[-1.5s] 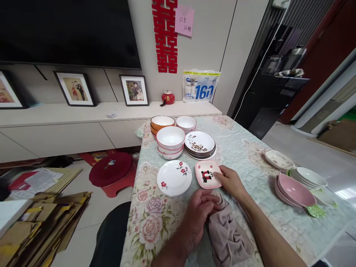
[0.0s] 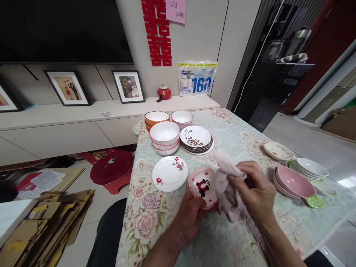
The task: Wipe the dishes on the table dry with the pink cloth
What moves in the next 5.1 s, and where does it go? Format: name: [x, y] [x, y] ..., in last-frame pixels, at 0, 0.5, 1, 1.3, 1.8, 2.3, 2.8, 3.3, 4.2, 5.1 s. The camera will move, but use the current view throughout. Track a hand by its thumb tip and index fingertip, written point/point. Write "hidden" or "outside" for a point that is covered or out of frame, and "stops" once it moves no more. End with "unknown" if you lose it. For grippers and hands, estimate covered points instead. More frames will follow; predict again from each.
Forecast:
pink square cat dish: [204, 187] [201, 193] [202, 194] [201, 196] [203, 184] [204, 199] [202, 192] [204, 197] [202, 188] [199, 187]
pink cloth: [229, 187] [203, 178] [205, 182] [201, 181] [199, 185] [198, 181] [210, 182] [212, 199] [217, 205] [215, 206]
left hand: [210, 204]/[207, 179] [214, 213]/[209, 180] [215, 213]/[207, 180] [218, 219]/[211, 187] [214, 214]/[205, 184] [218, 217]/[212, 191] [211, 213]/[206, 183] [216, 201]/[215, 194] [202, 193]/[204, 180] [197, 186]/[201, 184]
right hand: [232, 173]/[232, 169] [209, 183]/[203, 183] [216, 184]/[209, 182] [209, 184]/[203, 182] [207, 195]/[203, 198] [213, 184]/[204, 175] [217, 180]/[209, 166] [215, 180]/[204, 177] [212, 180]/[209, 177] [210, 180]/[212, 188]

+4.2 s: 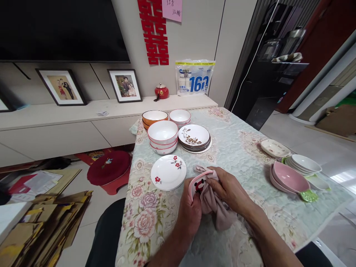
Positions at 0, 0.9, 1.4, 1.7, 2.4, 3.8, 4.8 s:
pink square cat dish: [200, 185] [198, 184] [199, 187] [199, 186] [200, 192] [199, 194] [196, 188]
pink cloth: [216, 202] [214, 203] [220, 208] [216, 204] [216, 206] [201, 181] [204, 171]
left hand: [201, 191]/[202, 178] [196, 184]/[199, 182] [205, 189]/[205, 187] [202, 189]/[204, 187] [206, 191]/[207, 190] [208, 206]/[204, 176] [206, 210]/[203, 173]
right hand: [211, 178]/[207, 175] [208, 178]/[210, 186] [211, 181]/[206, 176] [210, 179]/[208, 181] [212, 183]/[205, 178] [212, 186]/[201, 176] [203, 193]/[196, 198]

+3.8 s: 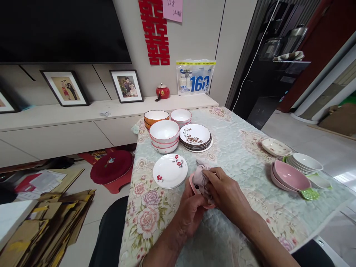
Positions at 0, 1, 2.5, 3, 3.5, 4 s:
pink cloth: [202, 179] [205, 169] [204, 179] [206, 180] [209, 173] [214, 198]
left hand: [209, 203]/[205, 174] [207, 207]/[204, 171] [208, 192]/[202, 170] [197, 180]/[201, 170] [207, 188]/[204, 172] [205, 195]/[209, 179]
right hand: [212, 184]/[202, 174] [204, 190]/[197, 196] [208, 192]/[197, 183] [214, 191]/[208, 192] [214, 176]/[210, 165] [206, 179]/[205, 180]

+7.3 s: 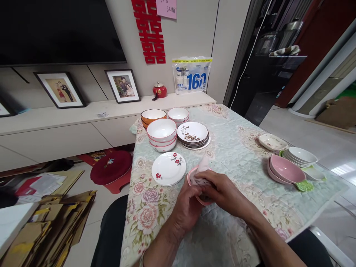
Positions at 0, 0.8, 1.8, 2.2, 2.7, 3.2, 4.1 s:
pink square cat dish: [197, 185] [198, 187] [201, 187] [206, 184] [204, 186] [201, 175] [199, 173]
pink cloth: [202, 171] [198, 177] [211, 180] [216, 175] [217, 181] [221, 183] [222, 188]
left hand: [202, 186]/[204, 170] [189, 170]/[202, 166] [187, 172]/[200, 167] [194, 174]/[202, 169] [191, 173]/[201, 170] [198, 180]/[200, 170] [204, 187]/[199, 167]
right hand: [204, 186]/[194, 181] [203, 189]/[195, 192] [217, 176]/[209, 168] [225, 174]/[212, 163] [217, 174]/[208, 168] [214, 169]/[209, 162] [220, 172]/[212, 171]

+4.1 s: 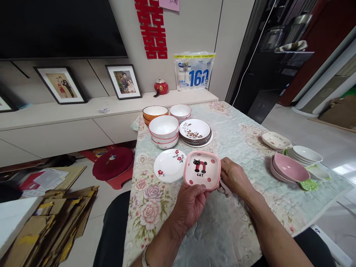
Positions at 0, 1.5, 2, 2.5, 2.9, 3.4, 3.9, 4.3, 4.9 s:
pink square cat dish: [202, 171] [202, 171] [201, 170] [201, 170] [202, 171] [203, 174] [211, 189] [208, 186] [204, 186]
pink cloth: [225, 186] [223, 182] [223, 178] [226, 173] [228, 168] [218, 169] [214, 172] [214, 172] [204, 179]
left hand: [208, 185]/[202, 164] [208, 187]/[201, 163] [207, 186]/[201, 164] [206, 186]/[200, 164] [208, 185]/[203, 167] [211, 188]/[208, 171] [213, 204]/[216, 180] [208, 194]/[209, 176] [205, 183]/[207, 180]
right hand: [223, 170]/[214, 169] [218, 172]/[215, 174] [222, 179]/[208, 166] [218, 179]/[212, 167] [230, 160]/[227, 152] [222, 164]/[217, 155] [219, 171]/[209, 162] [214, 168]/[212, 172] [213, 175]/[204, 170]

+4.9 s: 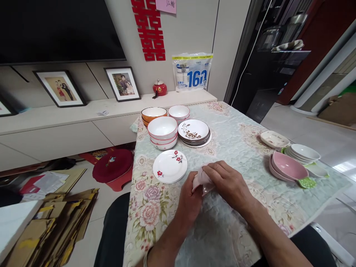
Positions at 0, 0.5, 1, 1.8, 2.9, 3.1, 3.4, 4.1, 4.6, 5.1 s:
pink square cat dish: [202, 185] [196, 176] [200, 184] [201, 182] [202, 182] [199, 178] [201, 178] [199, 184] [202, 183] [201, 181]
pink cloth: [202, 179] [206, 178] [203, 178] [206, 176] [209, 174] [209, 171] [224, 176] [200, 170] [206, 173] [205, 173]
left hand: [204, 183]/[205, 179] [198, 176]/[198, 172] [205, 183]/[206, 175] [205, 182]/[205, 174] [203, 182]/[205, 180] [202, 183]/[200, 172] [204, 187]/[198, 168] [212, 198]/[206, 173] [213, 202]/[208, 167] [213, 201]/[207, 168]
right hand: [212, 175]/[202, 169] [205, 169]/[203, 174] [213, 173]/[203, 169] [215, 171]/[207, 169] [213, 170]/[210, 172] [211, 171]/[210, 173] [224, 168]/[219, 159] [207, 179]/[201, 182] [213, 179]/[208, 180] [214, 182]/[210, 183]

